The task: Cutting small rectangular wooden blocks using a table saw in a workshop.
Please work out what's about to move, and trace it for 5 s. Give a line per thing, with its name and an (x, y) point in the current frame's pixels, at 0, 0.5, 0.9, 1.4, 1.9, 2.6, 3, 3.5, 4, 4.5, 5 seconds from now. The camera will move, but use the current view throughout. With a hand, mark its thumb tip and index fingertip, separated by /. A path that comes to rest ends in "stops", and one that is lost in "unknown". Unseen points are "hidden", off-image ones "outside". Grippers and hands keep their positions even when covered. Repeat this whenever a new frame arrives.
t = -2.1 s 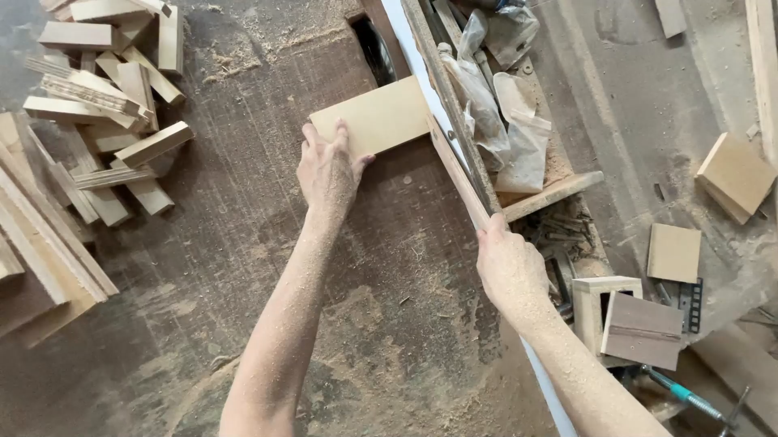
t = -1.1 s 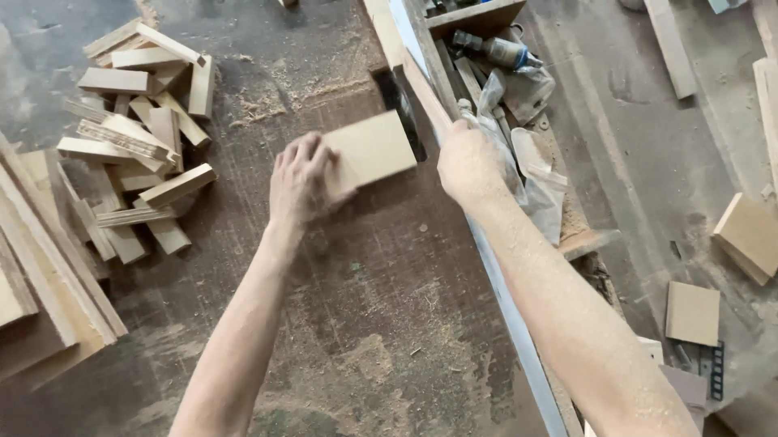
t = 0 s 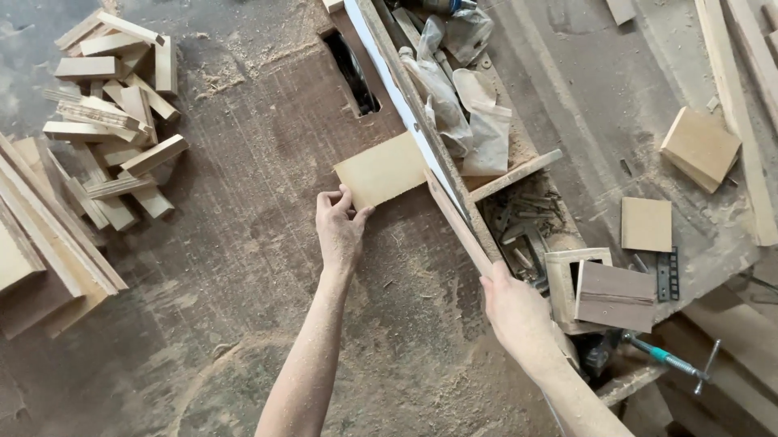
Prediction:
long wooden push stick: (466, 233) (429, 172) (413, 137) (387, 87) (398, 3) (487, 282) (466, 240) (427, 163) (400, 111) (367, 35) (477, 218)
pale plywood board: (383, 171) (357, 121) (342, 91) (319, 67) (305, 158) (404, 194) (394, 178) (360, 108) (333, 69) (320, 92) (401, 172)
left hand: (370, 210)/(349, 185) (345, 159)/(321, 132) (329, 127)/(305, 102) (315, 105)/(269, 61) (294, 189)/(263, 163) (394, 232)/(385, 226) (386, 216)/(381, 213) (349, 145)/(348, 146) (328, 103)/(324, 101) (319, 131)/(288, 77) (401, 203)/(371, 174)
right hand: (484, 281)/(499, 276) (449, 219)/(464, 224) (432, 185)/(446, 185) (407, 132)/(421, 133) (412, 26)/(421, 43) (508, 338)/(523, 344) (485, 293)/(501, 293) (444, 210)/(460, 213) (420, 159)/(435, 161) (399, 69)/(404, 64) (503, 272)/(513, 267)

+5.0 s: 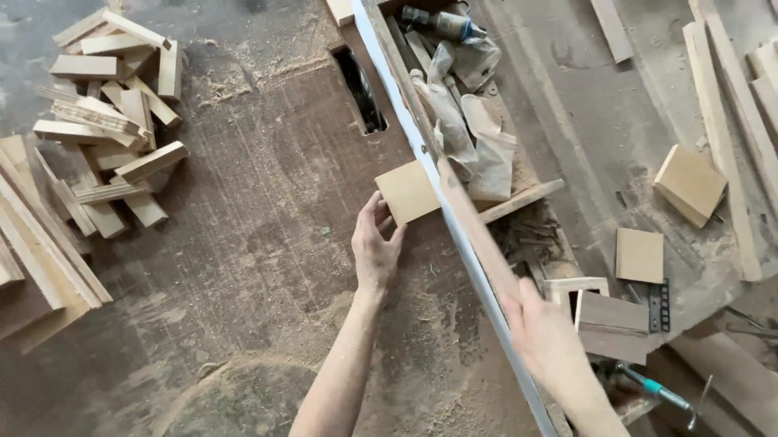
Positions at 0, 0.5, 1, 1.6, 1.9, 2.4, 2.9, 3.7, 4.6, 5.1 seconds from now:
long wooden push stick: (483, 243) (458, 228) (430, 167) (396, 99) (377, 38) (468, 252) (437, 191) (422, 158) (375, 22) (452, 175)
pale plywood board: (407, 192) (395, 163) (370, 113) (332, 94) (350, 186) (410, 177) (388, 127) (375, 104) (283, 255) (161, 140)
pale plywood board with a darker band: (6, 267) (6, 267) (6, 267) (6, 267) (6, 267) (6, 267) (6, 267) (6, 267) (6, 267) outside
left hand: (406, 223)/(377, 193) (391, 197)/(373, 168) (366, 145)/(365, 139) (331, 120)/(329, 115) (348, 218)/(345, 208) (413, 208)/(411, 205) (389, 153)/(390, 151) (362, 102)/(357, 109) (260, 242)/(263, 249) (4, 272)/outside
right hand: (508, 299)/(517, 294) (478, 279)/(491, 280) (450, 216)/(464, 218) (416, 143)/(426, 144) (404, 82)/(414, 81) (490, 300)/(503, 306) (457, 240)/(469, 244) (439, 206)/(452, 212) (405, 85)/(412, 86) unknown

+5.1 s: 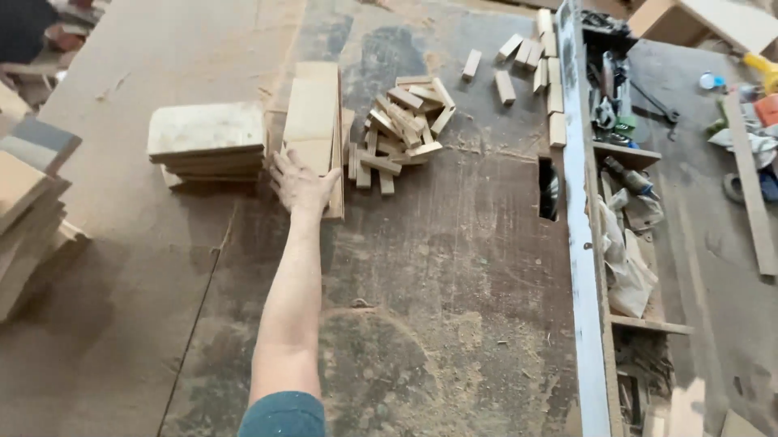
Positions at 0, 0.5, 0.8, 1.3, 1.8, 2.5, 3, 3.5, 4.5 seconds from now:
long wooden push stick: (619, 265) (649, 426) outside (603, 407) (589, 348) (586, 266) (582, 219) (626, 191) (587, 270)
pale plywood board with a darker band: (310, 127) (449, 279) (518, 308) (531, 286) (531, 269) (531, 208) (518, 179) (529, 246) (533, 209)
left hand: (340, 169)/(290, 152) (382, 274)/(420, 296) (474, 279)/(487, 302) (503, 319)/(495, 263) (508, 291)/(522, 260) (508, 229)/(520, 201) (513, 200)/(518, 172) (511, 270)/(515, 231) (517, 231)/(521, 200)

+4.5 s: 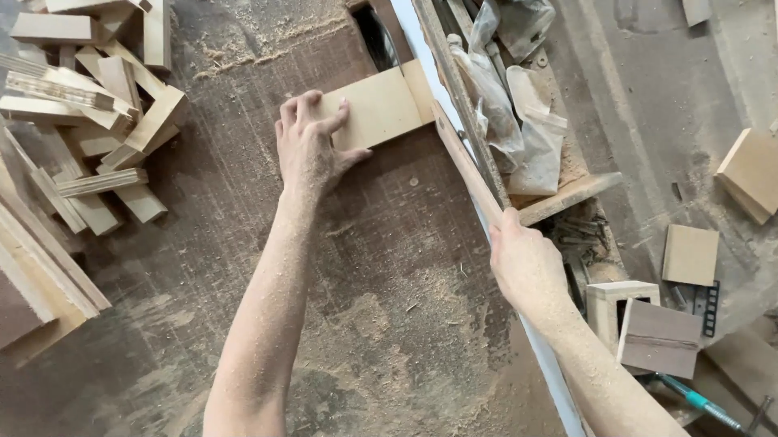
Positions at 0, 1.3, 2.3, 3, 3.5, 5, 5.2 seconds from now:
long wooden push stick: (470, 174) (502, 237) (456, 138) (430, 14) (501, 246) (430, 13) (500, 185)
pale plywood board with a darker band: (371, 110) (400, 154) (365, 77) (402, 175) (414, 171) (404, 161) (422, 156)
left hand: (363, 159)/(346, 109) (379, 203)/(380, 164) (351, 125)/(347, 87) (395, 216)/(387, 182) (404, 208)/(396, 192) (393, 201)/(395, 188) (414, 195)/(412, 187)
right hand: (491, 233)/(506, 237) (527, 294)/(540, 300) (479, 195)/(492, 201) (470, 82)/(470, 91) (525, 302)/(540, 306) (465, 89)/(478, 95) (523, 249)/(539, 257)

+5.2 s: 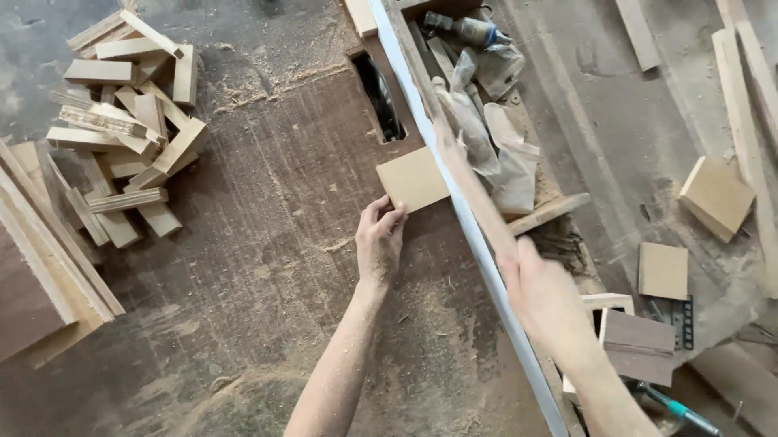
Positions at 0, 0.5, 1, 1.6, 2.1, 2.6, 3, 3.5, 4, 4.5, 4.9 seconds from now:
long wooden push stick: (479, 204) (468, 221) (441, 164) (397, 63) (489, 263) (463, 210) (445, 184) (438, 173) (429, 148) (416, 40) (496, 281)
pale plywood board with a darker band: (412, 181) (401, 153) (379, 109) (378, 186) (423, 181) (406, 141) (392, 121) (386, 111) (371, 97) (402, 221) (436, 193)
left hand: (406, 216)/(404, 208) (397, 183)/(397, 183) (374, 139)/(373, 134) (375, 216)/(374, 211) (423, 218)/(420, 213) (406, 172)/(404, 171) (383, 140)/(373, 137) (384, 143)/(354, 93) (377, 124)/(349, 76) (408, 254)/(376, 200) (445, 228)/(437, 214)
right hand: (501, 260)/(516, 268) (490, 272)/(502, 277) (461, 217)/(477, 218) (422, 104)/(436, 104) (512, 315)/(527, 320) (480, 262)/(495, 259) (462, 235)/(478, 234) (455, 223)/(470, 228) (451, 197)/(464, 202) (453, 100)/(463, 105) (518, 338)/(532, 342)

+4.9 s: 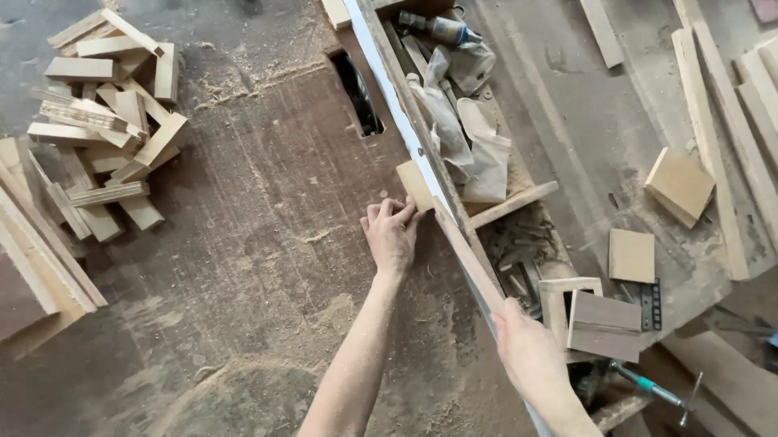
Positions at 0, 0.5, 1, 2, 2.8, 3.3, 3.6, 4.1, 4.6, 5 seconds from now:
long wooden push stick: (473, 267) (443, 209) (428, 183) (378, 69) (489, 275) outside outside (480, 298) (468, 257) (451, 219)
pale plywood board with a darker band: (416, 186) (394, 142) (382, 119) (329, 27) outside outside outside hidden hidden hidden
plywood board with one dark brown face: (19, 285) (19, 285) (19, 285) (19, 285) (19, 285) (191, 339) (332, 259) (379, 214) (379, 203) (362, 170)
left hand: (425, 219)/(416, 205) (402, 169)/(396, 158) (374, 189)/(370, 185) (312, 279)/(306, 268) (54, 304)/outside (96, 397)/(165, 367) (277, 300)/(289, 286) (368, 265)/(349, 212) (363, 251)/(359, 199) (344, 213)/(342, 165)
right hand: (494, 320)/(507, 324) (462, 257)/(474, 258) (447, 231)/(459, 233) (408, 105)/(419, 105) unknown

